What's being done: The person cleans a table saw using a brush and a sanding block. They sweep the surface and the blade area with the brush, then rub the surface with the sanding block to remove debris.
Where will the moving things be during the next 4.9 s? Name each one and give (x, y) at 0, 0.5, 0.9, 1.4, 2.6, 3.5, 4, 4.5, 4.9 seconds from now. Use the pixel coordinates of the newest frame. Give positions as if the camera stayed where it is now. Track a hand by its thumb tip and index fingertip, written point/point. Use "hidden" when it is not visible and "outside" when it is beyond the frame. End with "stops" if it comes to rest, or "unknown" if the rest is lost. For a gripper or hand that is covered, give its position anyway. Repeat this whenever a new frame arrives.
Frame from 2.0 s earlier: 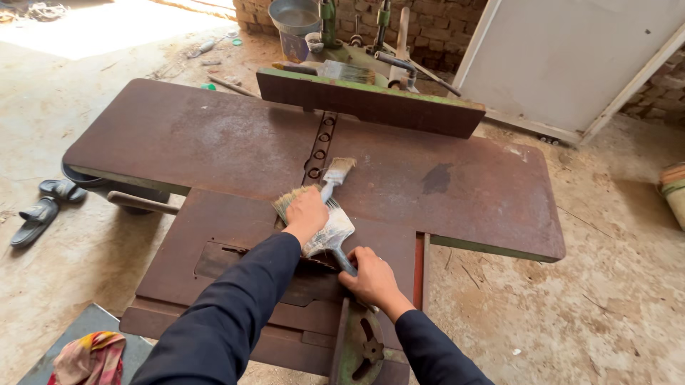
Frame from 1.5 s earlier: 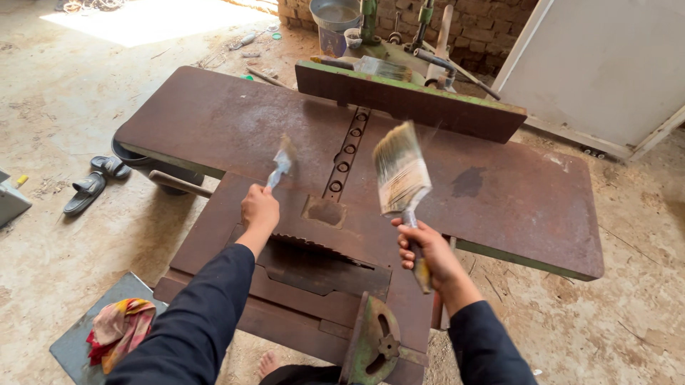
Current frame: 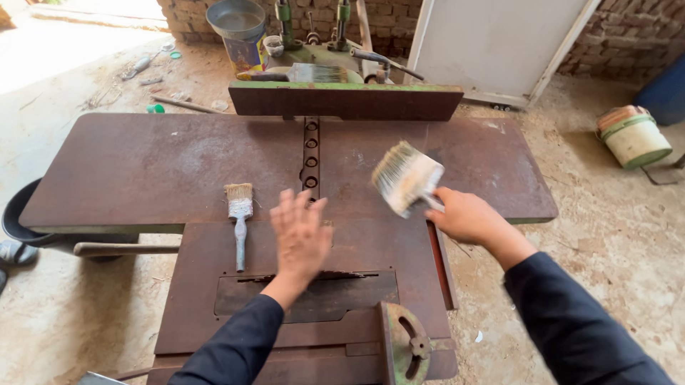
wide paintbrush with dark and yellow handle: (412, 183) (345, 162) (383, 155) (366, 177) (418, 180) (380, 212) (442, 183) (433, 190) (383, 219)
left hand: (329, 230)/(319, 197) (354, 174)/(346, 159) (390, 170)/(381, 152) (391, 177)/(384, 166) (433, 186)/(417, 179) (404, 217)/(396, 204) (465, 193)/(441, 178) (290, 302)/(256, 254) (285, 305)/(267, 267)
right hand: (431, 211)/(435, 200) (446, 174)/(438, 183) (452, 222)/(454, 185) (456, 216)/(451, 186) (456, 220)/(458, 198) (455, 219)/(453, 188) (457, 236)/(455, 172) (422, 177)/(430, 171) (388, 203)/(387, 200)

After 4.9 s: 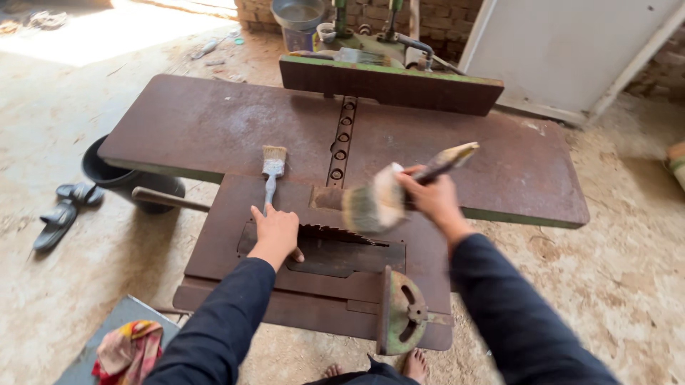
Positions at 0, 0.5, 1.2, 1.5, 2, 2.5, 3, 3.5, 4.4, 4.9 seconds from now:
wide paintbrush with dark and yellow handle: (396, 191) (401, 203) (410, 209) (417, 205) (408, 213) (407, 179) (382, 185) (391, 200) (440, 231) (473, 255)
left hand: (297, 260)/(286, 225) (297, 232)/(296, 223) (297, 232)/(294, 224) (299, 232)/(296, 222) (299, 229)/(296, 220) (297, 228)/(295, 220) (297, 232)/(296, 224) (296, 231)/(297, 225) (300, 229)/(297, 222) (297, 246)/(293, 229)
right hand: (402, 176)/(402, 175) (402, 192)/(400, 186) (416, 194)/(418, 186) (407, 204)/(412, 192) (397, 205)/(401, 194) (401, 179)/(406, 170) (389, 171)/(391, 164) (402, 182)/(403, 177) (455, 223)/(458, 216) (473, 246)/(474, 238)

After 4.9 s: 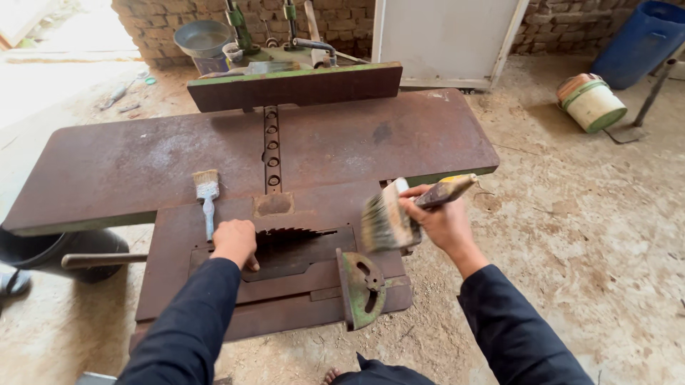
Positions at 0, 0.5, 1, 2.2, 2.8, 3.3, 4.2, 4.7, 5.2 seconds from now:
wide paintbrush with dark and yellow handle: (405, 212) (439, 203) (438, 165) (401, 186) (413, 222) (410, 206) (407, 166) (405, 174) (403, 197)
left hand: (250, 257)/(243, 242) (326, 234)/(304, 203) (364, 261)/(339, 220) (365, 259)/(353, 234) (364, 260)/(353, 235) (362, 256)/(354, 234) (363, 258)/(354, 238) (365, 253)/(357, 230) (361, 245)/(356, 227)
right hand: (402, 203)/(402, 197) (442, 200)/(439, 196) (433, 166)/(435, 158) (386, 183)/(393, 185) (390, 218)/(401, 218) (395, 210)/(405, 207) (391, 172)/(398, 171) (386, 176)/(396, 177) (383, 197)/(398, 201)

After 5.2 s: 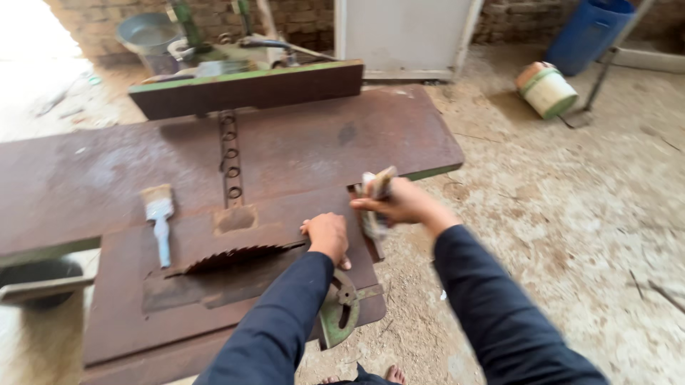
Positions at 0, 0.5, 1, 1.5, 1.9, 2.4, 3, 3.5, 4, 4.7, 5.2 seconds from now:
wide paintbrush with dark and yellow handle: (375, 203) (410, 277) (371, 200) (381, 216) (399, 192) (356, 153) (319, 140) (351, 144) (319, 149) (310, 134) (243, 118)
left hand: (337, 252)/(331, 233) (337, 268)/(332, 242) (334, 247)/(328, 234) (338, 262)/(328, 238) (357, 265)/(329, 213) (364, 178)/(360, 161) (335, 129)/(325, 134) (367, 134)/(356, 139) (341, 156)/(339, 143) (329, 136)/(328, 129) (253, 118)/(246, 110)
right hand: (354, 205)/(370, 207) (389, 254)/(396, 256) (362, 204)/(363, 200) (379, 212)/(372, 206) (388, 198)/(388, 178) (343, 173)/(337, 147) (400, 179)/(389, 138) (401, 169)/(392, 145) (397, 162)/(393, 146) (384, 144)/(384, 136) (377, 131)/(383, 117)

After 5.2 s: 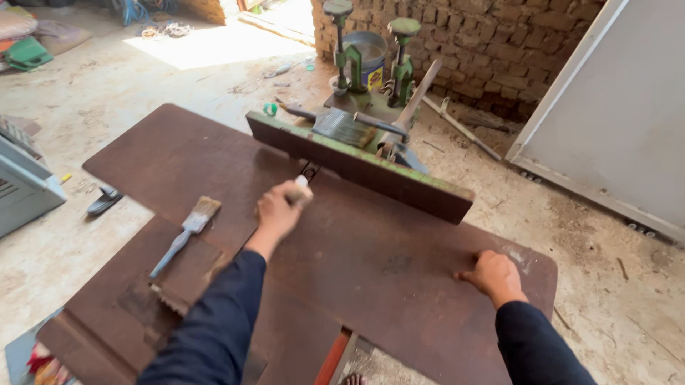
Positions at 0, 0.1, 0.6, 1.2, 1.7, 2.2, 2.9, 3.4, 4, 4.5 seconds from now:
wide paintbrush with dark and yellow handle: (298, 194) (316, 207) (308, 192) (322, 178) (345, 197) (370, 204) (413, 206) (343, 196) (358, 192) (366, 180)
left hand: (306, 198)/(306, 187) (332, 218)/(335, 205) (324, 200)/(334, 171) (322, 191)/(338, 170) (344, 207)/(352, 190) (368, 217)/(378, 204) (422, 219)/(431, 207) (353, 209)/(351, 194) (377, 208)/(362, 194) (381, 194)/(371, 182)
right hand: (456, 277)/(480, 262) (457, 276)/(481, 260) (457, 275)/(481, 244) (459, 275)/(483, 248) (459, 279)/(485, 247) (455, 277)/(484, 242) (453, 277)/(482, 238) (455, 277)/(483, 243) stops

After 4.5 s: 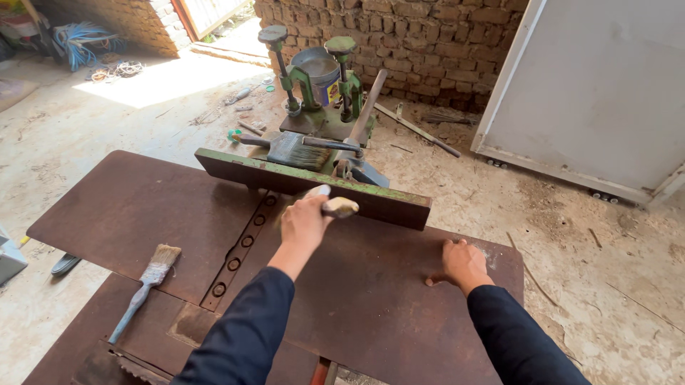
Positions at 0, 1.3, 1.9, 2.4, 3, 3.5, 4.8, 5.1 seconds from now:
wide paintbrush with dark and yellow handle: (324, 203) (417, 212) (448, 233) (494, 215) (499, 219) (503, 220) (371, 232) (444, 241)
left hand: (341, 216)/(330, 205) (442, 225)/(432, 208) (368, 266)/(354, 232) (353, 278)/(340, 246) (354, 277)/(343, 248) (351, 276)/(343, 249) (324, 288)/(318, 253) (326, 288)/(319, 255)
right hand: (430, 285)/(452, 249) (429, 270)/(441, 228) (473, 214)/(471, 216) (506, 202)/(511, 201) (521, 204)/(527, 204) (523, 209)/(528, 209) (378, 222)/(381, 222) (443, 229)/(448, 231)

